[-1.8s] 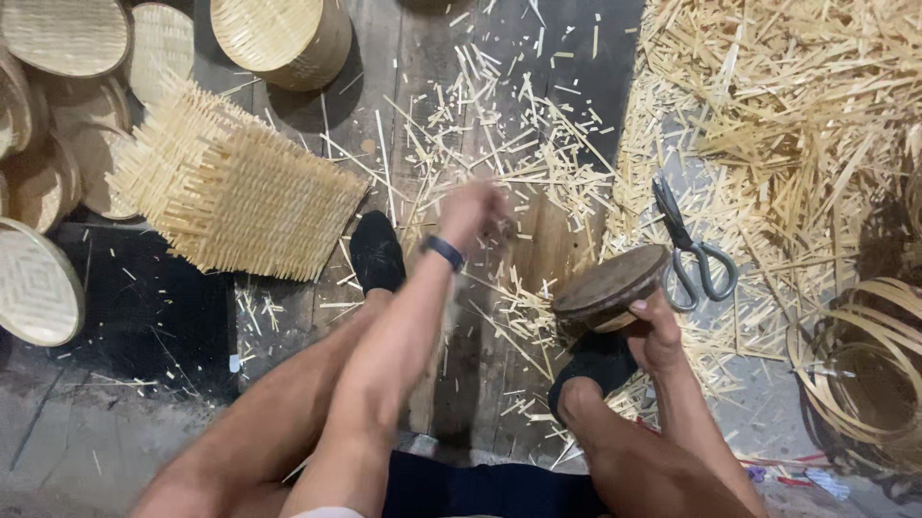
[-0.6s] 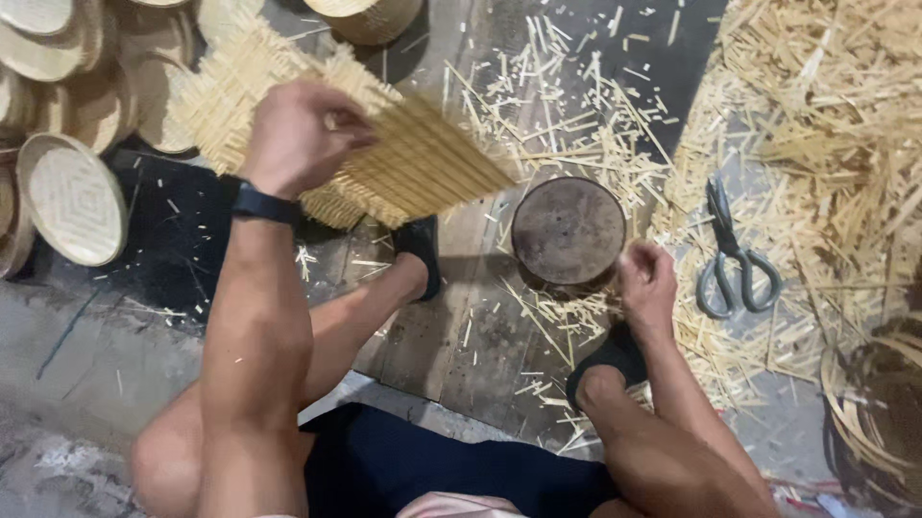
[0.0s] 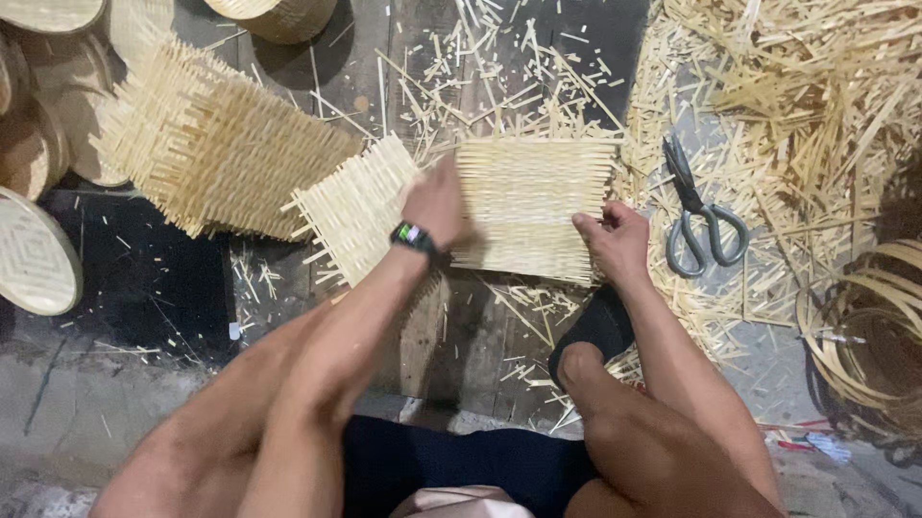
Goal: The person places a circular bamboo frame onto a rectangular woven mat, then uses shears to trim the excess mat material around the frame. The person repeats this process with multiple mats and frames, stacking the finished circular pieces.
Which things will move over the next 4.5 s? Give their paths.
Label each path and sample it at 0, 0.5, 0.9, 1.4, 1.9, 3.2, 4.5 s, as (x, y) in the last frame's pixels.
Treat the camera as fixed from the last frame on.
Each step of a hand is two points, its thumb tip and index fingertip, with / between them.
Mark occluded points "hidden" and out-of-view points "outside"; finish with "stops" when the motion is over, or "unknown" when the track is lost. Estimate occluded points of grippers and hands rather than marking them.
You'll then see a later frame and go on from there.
woven bamboo mat: (533, 206) (569, 200) (536, 201) (531, 202) (512, 193) (550, 217) (550, 217)
woven bamboo mat: (360, 209) (340, 166) (242, 143) (269, 158) stops
circular bamboo frame: hidden hidden hidden hidden hidden (668, 398) (630, 223)
left hand: (474, 235)/(449, 161) (301, 151)/(314, 132) (351, 166)/(334, 129) (485, 212)/(477, 200) (475, 204)/(458, 190) (625, 259)/(640, 263) (509, 185)/(530, 205)
right hand: (578, 217)/(586, 215) (611, 217)/(621, 216) (580, 218)/(591, 214) (578, 214)/(593, 210) (673, 211)/(691, 205) (681, 333)/(704, 321) (788, 223)/(740, 264)

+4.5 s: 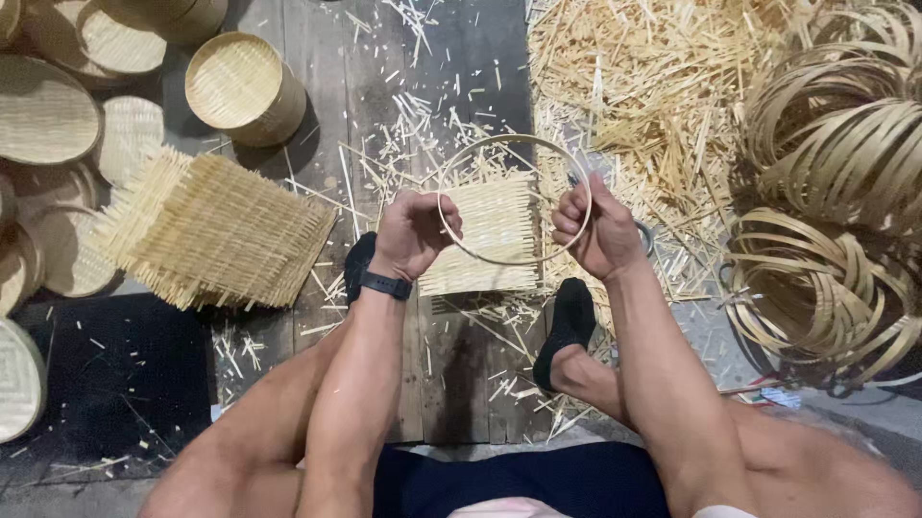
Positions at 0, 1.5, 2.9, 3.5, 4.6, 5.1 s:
woven bamboo mat: (483, 235) (483, 235) (483, 235) (483, 235) (463, 245) (461, 241)
circular bamboo frame: (513, 199) (478, 229) (460, 251) stops
left hand: (428, 194)/(445, 203) (406, 211)/(426, 232) (415, 260)/(409, 257) (417, 269)/(409, 261) (449, 220)/(448, 209) (448, 210)/(447, 207)
right hand: (599, 173)/(586, 206) (550, 195)/(530, 204) (503, 243)/(508, 237) (503, 242)/(507, 236) (465, 304)/(466, 311) (463, 296)/(465, 304)

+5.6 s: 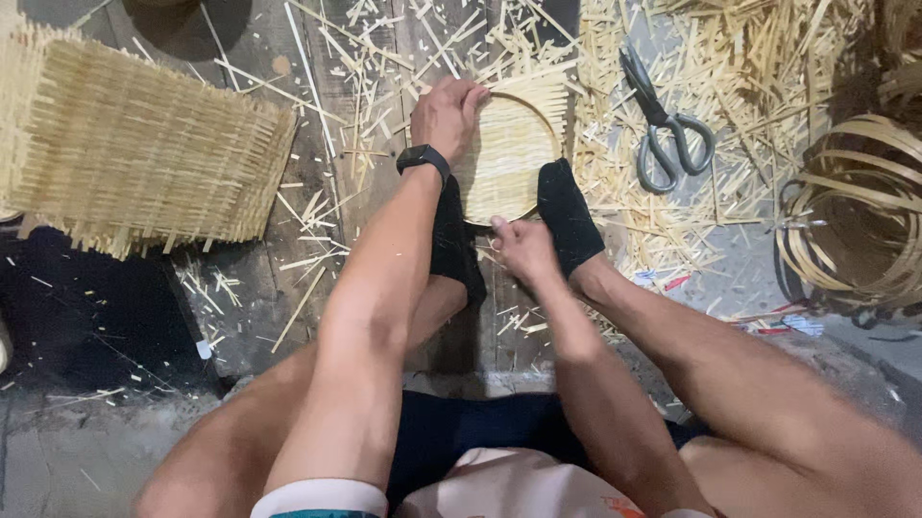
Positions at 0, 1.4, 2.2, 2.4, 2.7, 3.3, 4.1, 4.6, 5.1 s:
round dark wooden mold: hidden hidden hidden hidden (514, 205) (519, 205) (540, 189) (523, 175) (514, 175)
woven bamboo mat: (509, 150) (495, 190) (511, 162) (514, 163) (522, 171) hidden hidden hidden hidden
circular bamboo frame: (500, 157) (495, 185) (508, 170) (509, 173) (518, 188) (521, 211) (540, 190) (523, 176) (514, 175)
large metal shears: (661, 122) (661, 122) (661, 122) (661, 122) (661, 122) (661, 122) (661, 122) (649, 168) (605, 201)
left hand: (482, 87)/(479, 91) (446, 154)/(441, 148) (485, 145)/(468, 100) (486, 148)/(469, 105) (513, 153)/(506, 117) (473, 252)/(479, 235) (538, 206)/(491, 170) (547, 215)/(524, 148) (532, 219)/(517, 148)
right hand: (495, 211)/(499, 230) (458, 124)/(474, 108) (482, 244)/(481, 179) (486, 237)/(481, 182) (530, 229)/(523, 185) (535, 259)/(545, 185) (607, 153)/(633, 126) (636, 218)/(645, 198) (586, 229)/(602, 237)

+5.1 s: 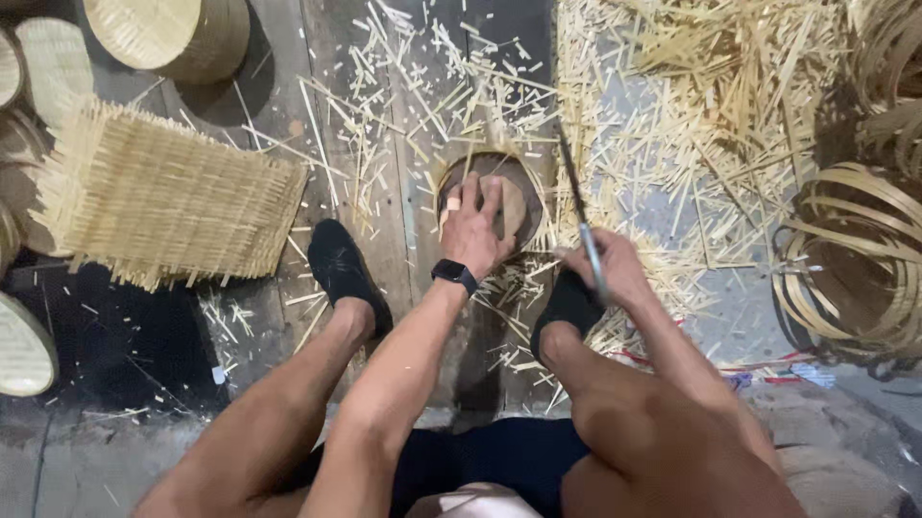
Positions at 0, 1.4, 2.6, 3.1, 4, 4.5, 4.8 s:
large metal shears: (583, 227) (580, 191) (573, 194) (572, 195) (562, 196) stops
left hand: (511, 245)/(491, 182) (524, 242)/(484, 181) (517, 240)/(477, 181) (499, 256)/(490, 187) (511, 245)/(487, 182) (503, 260)/(512, 192) (484, 266)/(517, 206)
right hand: (562, 254)/(582, 262) (589, 210)/(618, 196) (590, 209)/(610, 195) (585, 213)/(611, 198) (576, 220)/(602, 202) (572, 213)/(599, 196) (572, 216)/(593, 195)

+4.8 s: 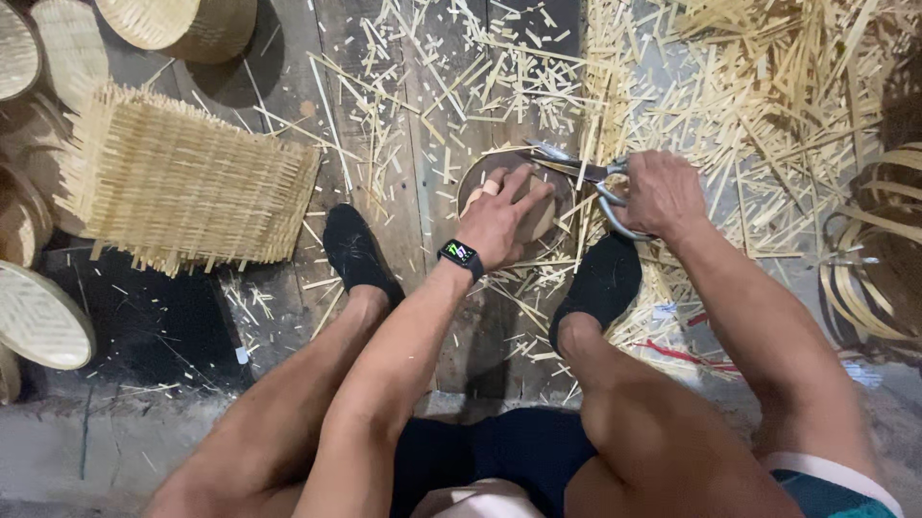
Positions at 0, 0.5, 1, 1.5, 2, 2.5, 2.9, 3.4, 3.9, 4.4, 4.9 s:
round dark wooden mold: (517, 201) (526, 210) (532, 213) (540, 210) (542, 197) (533, 195) (543, 208) (601, 216) (575, 215) (518, 192) (512, 177)
woven bamboo mat: (202, 180) (202, 180) (202, 180) (202, 180) (202, 180) (202, 180) (202, 180) (202, 180) (202, 180) (202, 180) (217, 164)
circular bamboo frame: (517, 201) (531, 208) (537, 210) (542, 210) (546, 202) (536, 198) (535, 201) (493, 225) hidden hidden hidden
large metal shears: (596, 174) (690, 142) (698, 142) stops
left hand: (514, 249)/(551, 186) (511, 171)/(482, 146) (521, 162)/(511, 158) (483, 222)/(482, 234) (489, 223)/(496, 234) (506, 235)/(505, 247) (507, 210)/(504, 189) (447, 227)/(440, 233) (545, 209)/(537, 231) (320, 179)/(284, 189) (264, 205)/(250, 234)
right hand: (612, 195)/(637, 171) (662, 189)/(686, 177) (573, 193)/(582, 200) (614, 201)/(614, 207) (590, 225)/(588, 225) (575, 216)/(585, 215) (536, 212)/(545, 203) (632, 210)/(606, 207) (611, 214)/(577, 202) (552, 216)/(547, 209) (549, 212)/(550, 225)

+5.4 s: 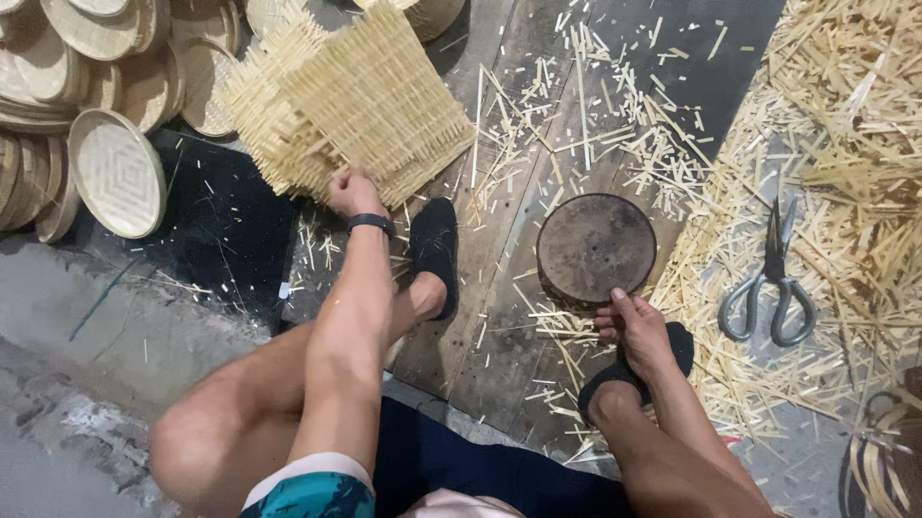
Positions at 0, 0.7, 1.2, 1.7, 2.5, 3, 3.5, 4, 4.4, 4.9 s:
woven bamboo mat: (377, 108) (402, 135) (425, 158) (618, 252) (613, 251) (617, 250) (627, 243) stops
left hand: (353, 160)/(355, 171) (322, 116)/(304, 107) (392, 182)/(381, 185) (555, 233)/(550, 226) (564, 299)/(549, 311) (581, 307)/(579, 306) (590, 332)/(593, 334) (575, 338)/(575, 338) (570, 338)/(568, 346) (577, 342)/(575, 342)
right hand: (618, 293)/(610, 306) (620, 294)/(614, 309) (625, 294)/(619, 309) (688, 279)/(680, 274) (658, 274)/(676, 265) (662, 270)/(682, 262) (788, 326)/(807, 317) outside outside outside

